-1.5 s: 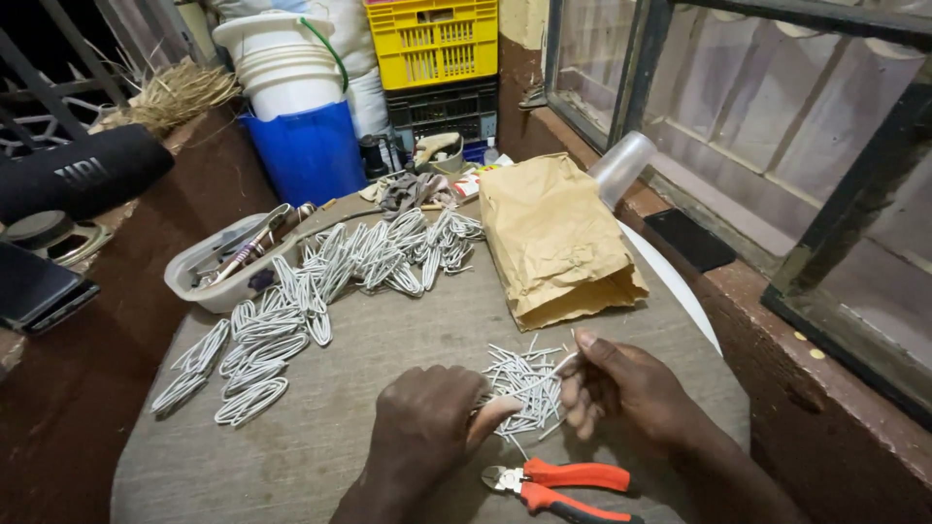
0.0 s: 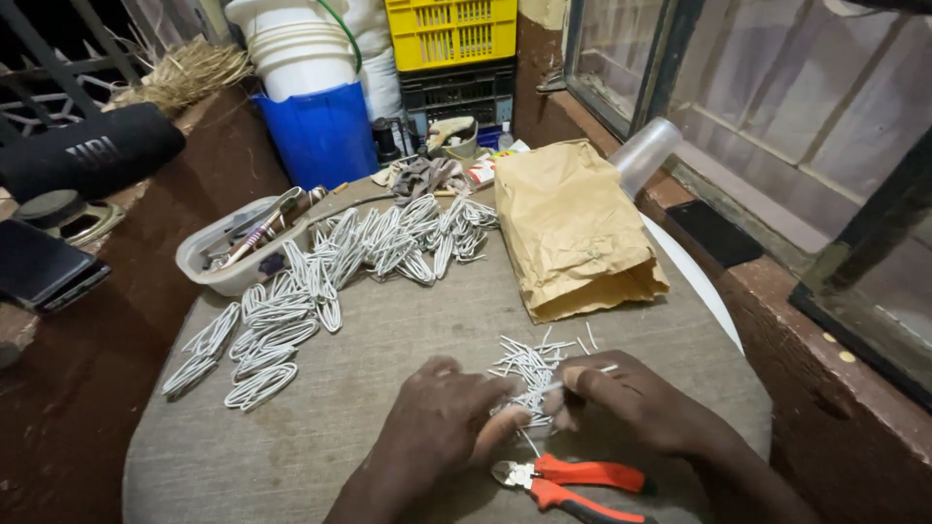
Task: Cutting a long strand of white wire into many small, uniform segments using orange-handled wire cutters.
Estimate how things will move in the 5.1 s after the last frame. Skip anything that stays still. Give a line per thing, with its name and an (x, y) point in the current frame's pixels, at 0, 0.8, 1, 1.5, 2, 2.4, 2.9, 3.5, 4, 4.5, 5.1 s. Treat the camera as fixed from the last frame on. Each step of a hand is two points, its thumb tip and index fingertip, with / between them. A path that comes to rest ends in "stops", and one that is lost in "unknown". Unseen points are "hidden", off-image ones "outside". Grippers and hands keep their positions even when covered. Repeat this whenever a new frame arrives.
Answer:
orange-handled wire cutters: (555, 482) (575, 430) (575, 411) (553, 406) (543, 419) (524, 485) (505, 506) (505, 506) (500, 517) (556, 453) (577, 389)
long white wire strand: (545, 389) (499, 336) (502, 339) (500, 338) (494, 326) (486, 317) (522, 360) (529, 369) (502, 344) (503, 339) (531, 369)
left hand: (526, 414)/(519, 389) (478, 364)/(471, 401) (479, 366)/(513, 372) (485, 362)/(515, 367) (477, 358)/(501, 369) (464, 337)/(486, 377) (507, 364)/(499, 412) (513, 373)/(492, 424) (480, 361)/(484, 401) (483, 355)/(506, 363) (519, 374)/(547, 377)
right hand: (565, 366)/(571, 421) (587, 447)/(627, 477) (587, 437)/(568, 458) (603, 488)/(601, 453) (595, 492)/(602, 464) (566, 499)/(545, 469) (557, 331)/(534, 339) (555, 336)/(547, 365) (541, 482)/(572, 469) (568, 475)/(587, 469) (583, 411)/(610, 423)

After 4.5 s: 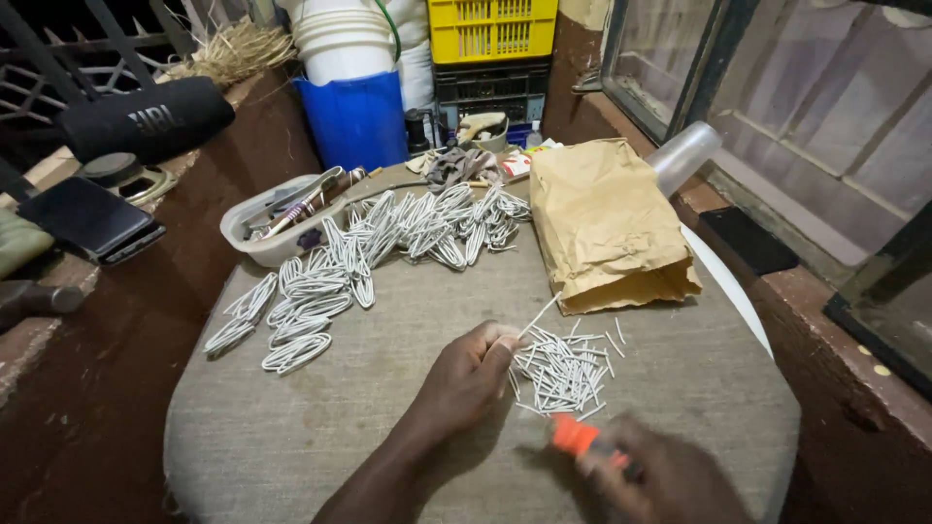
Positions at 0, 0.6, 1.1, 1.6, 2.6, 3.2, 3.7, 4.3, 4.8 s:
orange-handled wire cutters: (577, 437) (603, 375) (598, 385) (606, 379) (606, 388) (605, 386) (585, 381) (586, 386) (603, 409)
long white wire strand: (532, 323) (557, 355) (557, 361) (554, 364) (529, 361) (538, 356) (531, 363) (535, 365) (513, 359)
left hand: (513, 337)/(532, 347) (546, 358)/(572, 364) (548, 362)/(562, 385) (546, 373)/(563, 388) (527, 363)/(520, 379) (540, 361)/(540, 379) (542, 367)/(532, 389) (545, 372)/(534, 390) (510, 360)/(543, 370)
right hand: (584, 463)/(602, 459) (603, 401)/(628, 415) (595, 419)/(580, 390) (594, 408)/(609, 409) (600, 418)/(586, 393) (621, 425)/(599, 396) (589, 411)/(599, 362) (572, 407)/(580, 391) (592, 436)/(601, 437)

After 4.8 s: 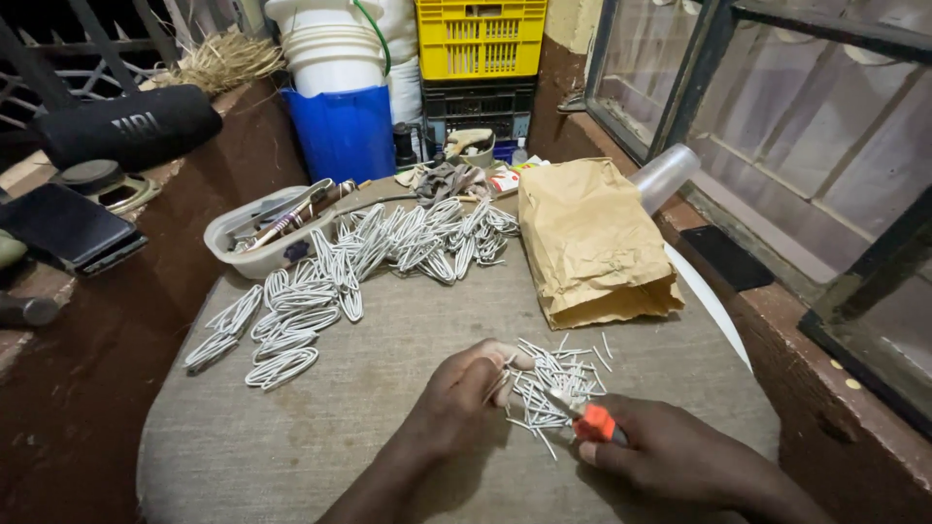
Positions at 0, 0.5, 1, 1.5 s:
orange-handled wire cutters: (594, 422) (585, 419) (558, 474) (554, 494)
long white wire strand: (505, 373) (510, 379) (489, 381) (524, 376)
left hand: (503, 374)/(535, 383) (512, 380)/(540, 356) (499, 370)/(506, 364) (530, 394)/(544, 344)
right hand: (583, 449)/(592, 450) (572, 451)/(594, 448) (555, 508)/(545, 480) (545, 364)/(532, 368)

